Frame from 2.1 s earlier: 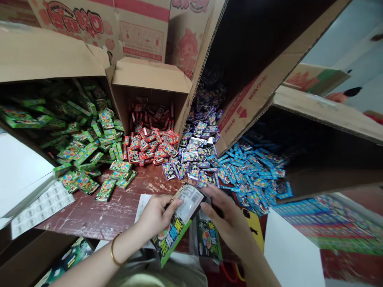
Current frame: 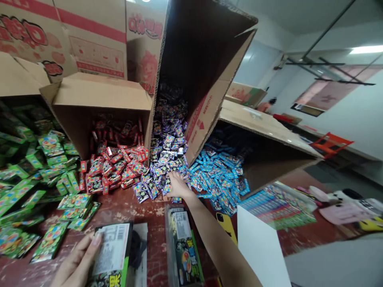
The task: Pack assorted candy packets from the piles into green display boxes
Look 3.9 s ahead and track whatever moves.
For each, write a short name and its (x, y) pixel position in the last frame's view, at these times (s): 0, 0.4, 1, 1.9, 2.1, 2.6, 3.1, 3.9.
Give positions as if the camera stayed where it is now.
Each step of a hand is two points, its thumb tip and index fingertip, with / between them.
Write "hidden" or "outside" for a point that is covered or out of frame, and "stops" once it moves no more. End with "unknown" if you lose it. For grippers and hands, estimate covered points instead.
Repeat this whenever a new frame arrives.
green and black display box: hidden hidden (120, 264) outside outside outside outside outside
blue candy packet: hidden hidden (196, 180) (115, 224) (112, 220) (117, 225) hidden hidden
purple candy packet: (141, 191) (141, 191) (141, 191) (141, 191) (141, 191) (141, 191) (139, 193) (122, 196)
right hand: (166, 196)/(166, 178) (194, 184)/(193, 172) (194, 183)/(197, 174) (99, 218)/(108, 213) (101, 214)/(107, 213) (104, 240)/(106, 232) (139, 200)/(140, 195) (116, 195)/(118, 194)

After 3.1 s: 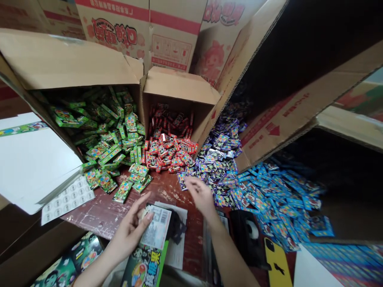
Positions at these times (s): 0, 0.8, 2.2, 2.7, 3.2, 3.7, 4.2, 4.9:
green and black display box: (150, 249) (154, 252) (134, 249) (140, 254) (137, 254) (138, 253) (140, 256) (140, 241)
green candy packet: hidden hidden hidden (146, 191) (165, 187) (163, 186) (151, 204) (161, 192)
left hand: (153, 212)/(150, 194) (163, 218)/(155, 211) (140, 214)/(134, 205) (150, 219)/(144, 207) (147, 217)/(141, 208) (144, 213)/(139, 207) (146, 216)/(141, 209) (141, 212)/(136, 205)
right hand: (182, 187)/(183, 182) (174, 176)/(175, 175) (141, 173)/(140, 165) (153, 182)/(159, 178) (167, 173)/(165, 170) (167, 184)/(169, 182) (150, 192)/(149, 193) (174, 161)/(174, 157)

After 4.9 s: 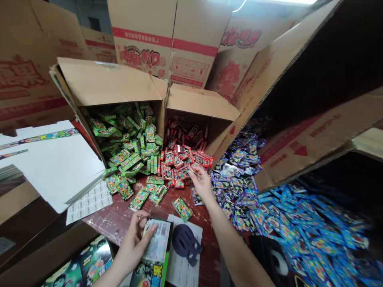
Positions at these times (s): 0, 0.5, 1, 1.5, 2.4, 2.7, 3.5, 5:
green and black display box: (153, 255) (155, 270) (150, 273) (148, 271) (142, 272) (144, 276) (136, 282) (138, 252)
green candy packet: (183, 209) (183, 209) (183, 209) (178, 199) hidden hidden hidden hidden
red candy packet: (193, 170) (176, 217) hidden hidden hidden hidden hidden hidden
white sticker sheet: (184, 259) (184, 259) (184, 259) (184, 259) (184, 259) (184, 259) (184, 259) (178, 253)
left hand: (155, 223)/(149, 215) (163, 229)/(158, 219) (157, 229)/(154, 226) (159, 231)/(153, 217) (152, 232)/(147, 216) (150, 236)/(141, 215) (141, 232)/(141, 229) (170, 235)/(175, 217)
right hand: (188, 173)/(188, 168) (166, 205)/(167, 210) (171, 220)/(173, 216) (177, 199)/(177, 188) (162, 233)/(165, 218) (157, 230)/(157, 227) (145, 226)/(146, 228) (190, 245)/(196, 227)

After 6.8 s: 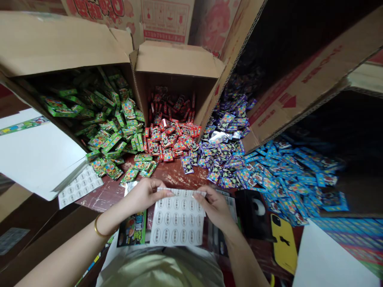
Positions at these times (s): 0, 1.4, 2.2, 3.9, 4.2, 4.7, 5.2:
green and black display box: (133, 222) (133, 222) (133, 222) (133, 222) (132, 213) (135, 225) (132, 238)
dark purple slotted disc: hidden (206, 195) (179, 216) stops
left hand: (172, 194)/(166, 199) (171, 194)/(166, 194) (188, 201)/(182, 197) (186, 199)/(187, 198) (142, 189)/(134, 177) (143, 217)/(139, 195) (150, 198)/(149, 196)
right hand: (196, 193)/(198, 199) (204, 198)/(208, 193) (194, 203)/(192, 194) (197, 199)/(200, 184) (170, 211)/(189, 183) (156, 190)/(175, 167) (158, 192)/(176, 169)

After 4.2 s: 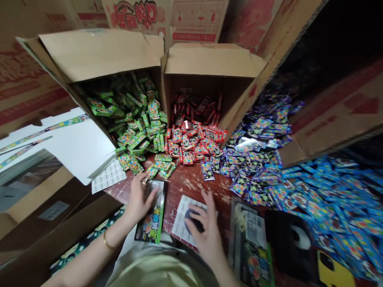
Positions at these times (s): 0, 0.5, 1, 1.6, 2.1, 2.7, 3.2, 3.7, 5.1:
green and black display box: (151, 212) (154, 225) (153, 239) (156, 239) (155, 238) (163, 238) (166, 210) (178, 244) (181, 250)
left hand: (159, 188)/(153, 175) (159, 217)/(157, 194) (167, 199)/(166, 197) (175, 207)/(170, 201) (177, 208)/(171, 201) (175, 235)/(174, 218) (169, 195)/(156, 178) (183, 220)/(173, 198) (188, 205)/(188, 209)
right hand: (187, 216)/(208, 191) (174, 192)/(195, 172) (175, 195)/(195, 174) (184, 193)/(199, 174) (176, 198)/(185, 176) (183, 195)/(188, 179) (199, 214)/(216, 191) (200, 206)/(218, 197) (201, 209)/(205, 197)

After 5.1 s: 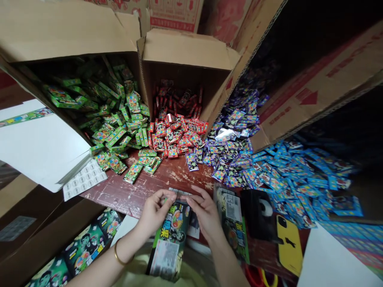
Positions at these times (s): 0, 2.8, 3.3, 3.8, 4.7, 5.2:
flat green and black display box: (233, 224) (233, 224) (233, 224) (233, 224) (250, 209) hidden
right hand: (187, 199)/(191, 188) outside outside (282, 215)/(275, 216) (238, 207)/(229, 211) unknown

